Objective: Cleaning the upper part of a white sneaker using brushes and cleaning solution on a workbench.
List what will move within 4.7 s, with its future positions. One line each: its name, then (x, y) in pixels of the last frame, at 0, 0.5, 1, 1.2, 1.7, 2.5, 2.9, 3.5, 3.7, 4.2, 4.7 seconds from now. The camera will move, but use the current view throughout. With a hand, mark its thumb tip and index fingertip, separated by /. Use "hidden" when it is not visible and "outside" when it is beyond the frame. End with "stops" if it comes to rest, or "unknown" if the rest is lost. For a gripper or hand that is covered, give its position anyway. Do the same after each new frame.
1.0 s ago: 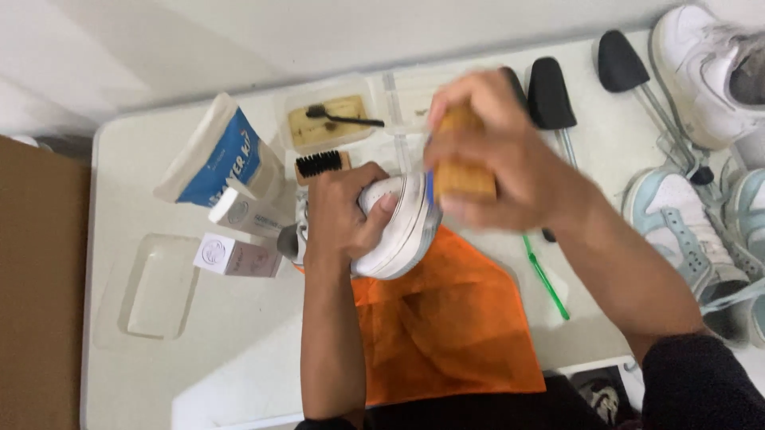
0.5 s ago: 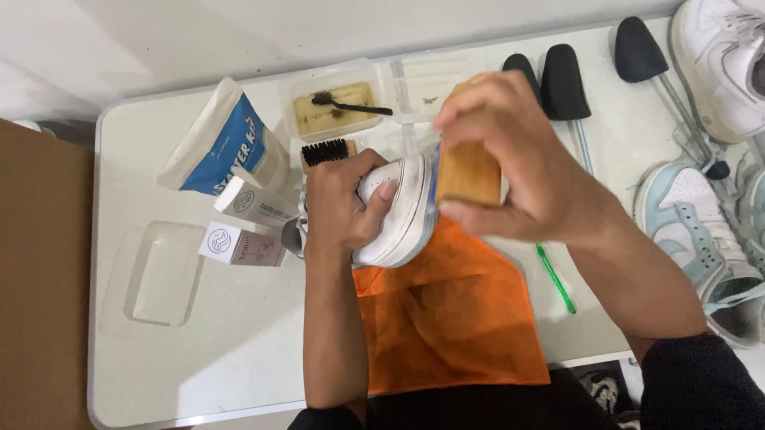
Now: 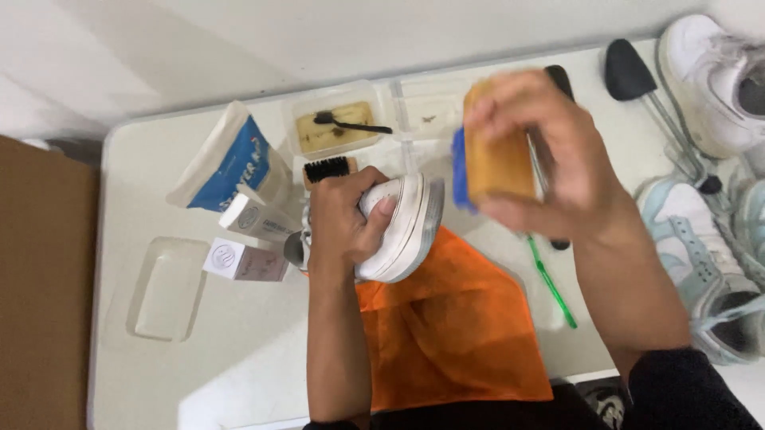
wooden brush with blue bristles: (495, 149) (463, 170) (472, 138) (470, 168) (478, 161) (463, 182) (470, 189) (477, 139) (476, 144) (473, 150) (472, 187)
white sneaker with pale blue sole: (391, 232) (394, 226) (401, 228) (397, 229) (396, 231) (397, 231) (394, 232) (401, 226) (399, 225) (407, 222) (397, 224)
left hand: (390, 199)/(389, 201) (407, 185)/(396, 190) (408, 195)/(396, 196) (409, 194)/(399, 196) (403, 197)/(398, 197) (415, 192)/(397, 200) (410, 191)/(397, 197) (411, 186)/(395, 197) (409, 187)/(395, 192) (420, 184)/(402, 190) (414, 184)/(398, 192)
right hand: (483, 199)/(491, 134) (438, 223)/(445, 162) (443, 170)/(454, 121) (456, 213)/(464, 151) (443, 210)/(466, 151) (439, 241)/(433, 203) (447, 242)/(447, 208) (464, 176)/(476, 133) (462, 175)/(477, 138) (454, 176)/(448, 148) (459, 234)/(437, 188)

